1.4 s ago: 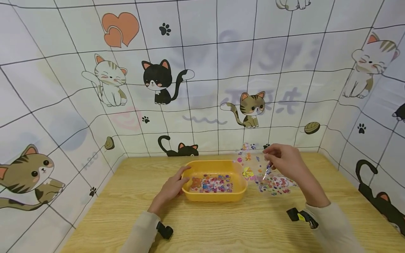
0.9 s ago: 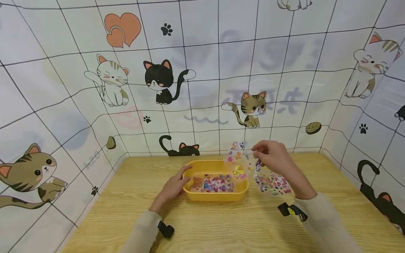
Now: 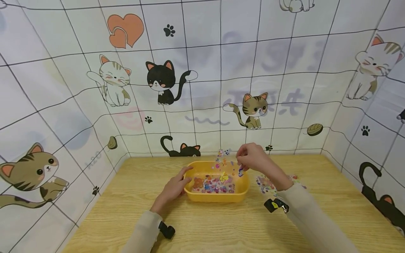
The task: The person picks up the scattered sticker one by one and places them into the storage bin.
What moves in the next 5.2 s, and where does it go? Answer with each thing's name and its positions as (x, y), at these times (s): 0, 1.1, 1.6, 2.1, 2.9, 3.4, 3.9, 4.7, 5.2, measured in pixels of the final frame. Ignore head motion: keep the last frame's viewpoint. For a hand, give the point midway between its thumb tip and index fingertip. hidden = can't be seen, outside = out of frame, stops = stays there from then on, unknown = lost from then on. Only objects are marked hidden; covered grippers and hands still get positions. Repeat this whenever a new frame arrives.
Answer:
clear sticker sheet with yellow and purple stickers: (227, 169) (216, 177) (217, 180) (216, 181) stops
right hand: (239, 159) (227, 168) (231, 169) (229, 173) (229, 178) (230, 181) (231, 183) (231, 165) (257, 162)

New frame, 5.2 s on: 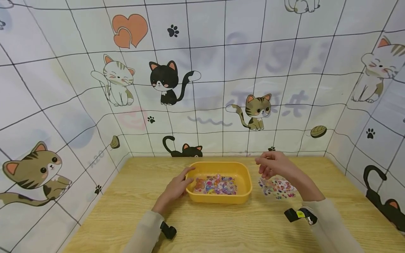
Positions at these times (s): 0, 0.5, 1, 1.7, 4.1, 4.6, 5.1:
right hand: (259, 163) (284, 162) (298, 172) (306, 187) (309, 188) unknown

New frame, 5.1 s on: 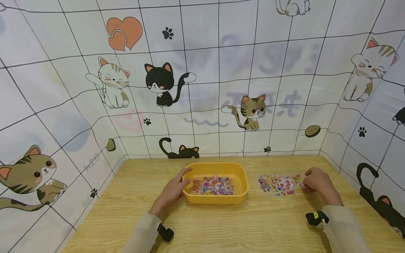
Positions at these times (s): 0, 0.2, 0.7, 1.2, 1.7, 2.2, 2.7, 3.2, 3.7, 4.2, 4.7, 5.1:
clear sticker sheet with red and white bunny sticker: (282, 184) (281, 182) (281, 178) (282, 170) (281, 165) (279, 162) (277, 159) (273, 157) (270, 156) (264, 152) (256, 148) (249, 146)
right hand: (310, 178) (308, 178) (306, 168) (305, 161) (303, 155) (300, 152) (297, 150) (293, 149) (290, 147) (283, 143) (274, 138) (265, 136)

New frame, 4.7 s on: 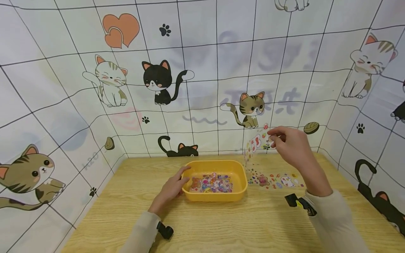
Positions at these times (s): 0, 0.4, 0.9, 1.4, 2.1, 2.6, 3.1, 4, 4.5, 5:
clear sticker sheet with red and white bunny sticker: (254, 145) (247, 144) (237, 147) (219, 152) (203, 162) (197, 166) (208, 176) (210, 182) stops
right hand: (272, 135) (264, 134) (254, 135) (234, 140) (212, 148) (208, 153) (216, 164) (226, 173) (229, 174) (228, 177)

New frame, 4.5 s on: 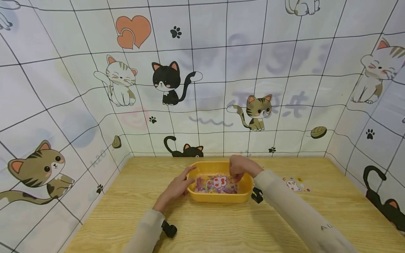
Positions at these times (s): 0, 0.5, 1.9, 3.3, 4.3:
right hand: (235, 176) (233, 179) (235, 183) (233, 182) (265, 167)

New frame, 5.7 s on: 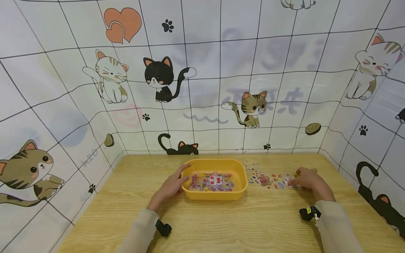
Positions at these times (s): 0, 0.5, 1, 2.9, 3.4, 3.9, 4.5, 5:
clear sticker sheet with brown bear and white animal stickers: (275, 181) (275, 181) (275, 181) (275, 181) (279, 184) (280, 182) (283, 175) (283, 171)
right hand: (297, 178) (298, 178) (298, 179) (305, 179) (307, 173) (307, 169) (310, 163) (309, 158)

